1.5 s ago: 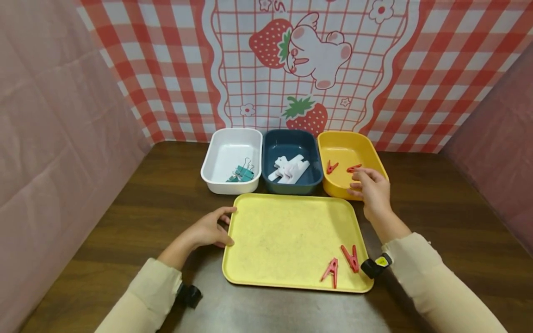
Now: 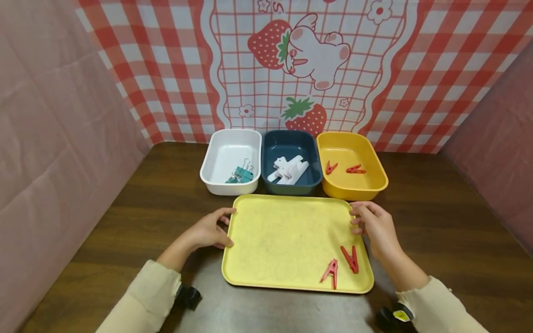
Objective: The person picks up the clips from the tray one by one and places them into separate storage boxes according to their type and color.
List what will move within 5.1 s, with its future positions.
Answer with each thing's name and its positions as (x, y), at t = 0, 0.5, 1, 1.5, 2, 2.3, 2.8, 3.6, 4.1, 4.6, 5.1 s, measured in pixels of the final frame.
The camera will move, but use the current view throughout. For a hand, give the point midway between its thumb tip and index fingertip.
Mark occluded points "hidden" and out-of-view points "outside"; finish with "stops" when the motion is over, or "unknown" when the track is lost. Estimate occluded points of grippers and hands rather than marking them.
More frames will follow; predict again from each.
red clothespin: (351, 260) (351, 260) (351, 260) (351, 260) (345, 265) (344, 260) (342, 250) (347, 231) (351, 217) (355, 201) (355, 189)
right hand: (355, 205) (356, 216) (352, 230) (345, 252) (341, 256) (341, 251) (343, 240) (350, 221) (355, 208) (360, 192) (362, 181)

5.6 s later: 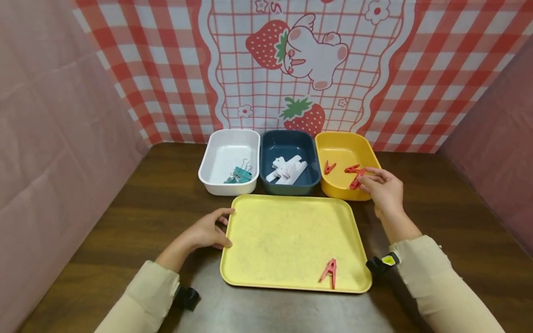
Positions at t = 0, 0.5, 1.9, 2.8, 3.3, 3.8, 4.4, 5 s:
red clothespin: (357, 180) (354, 175) (333, 173) stops
right hand: (365, 172) (363, 166) (359, 155) (359, 153) (357, 160) (354, 168) (348, 181) (343, 194)

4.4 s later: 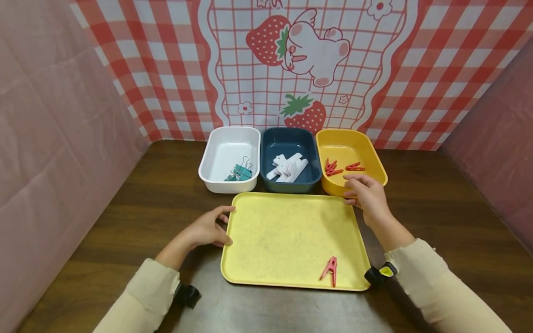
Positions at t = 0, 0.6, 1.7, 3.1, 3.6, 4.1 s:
pinkish-red clothespin: (331, 269) (331, 269) (331, 269) (327, 269) (322, 260) (324, 239)
right hand: (349, 179) (344, 192) (336, 216) (334, 270) (330, 260) (332, 242)

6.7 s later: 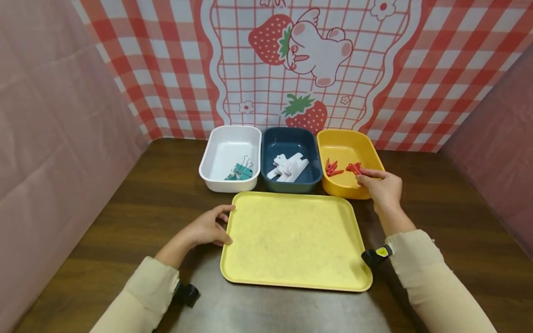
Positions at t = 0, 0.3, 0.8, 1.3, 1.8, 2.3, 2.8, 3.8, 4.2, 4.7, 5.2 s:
pinkish-red clothespin: (357, 170) (358, 166) (357, 162) (357, 158) (346, 177) stops
right hand: (362, 172) (364, 167) (363, 161) (362, 157) (364, 156) (364, 156) (366, 157) (371, 169) (374, 175) (369, 187) (366, 196)

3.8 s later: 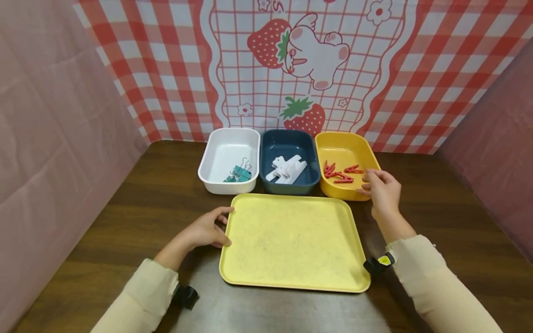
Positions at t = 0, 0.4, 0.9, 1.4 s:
right hand: (368, 170) (371, 177) (367, 188) (363, 197)

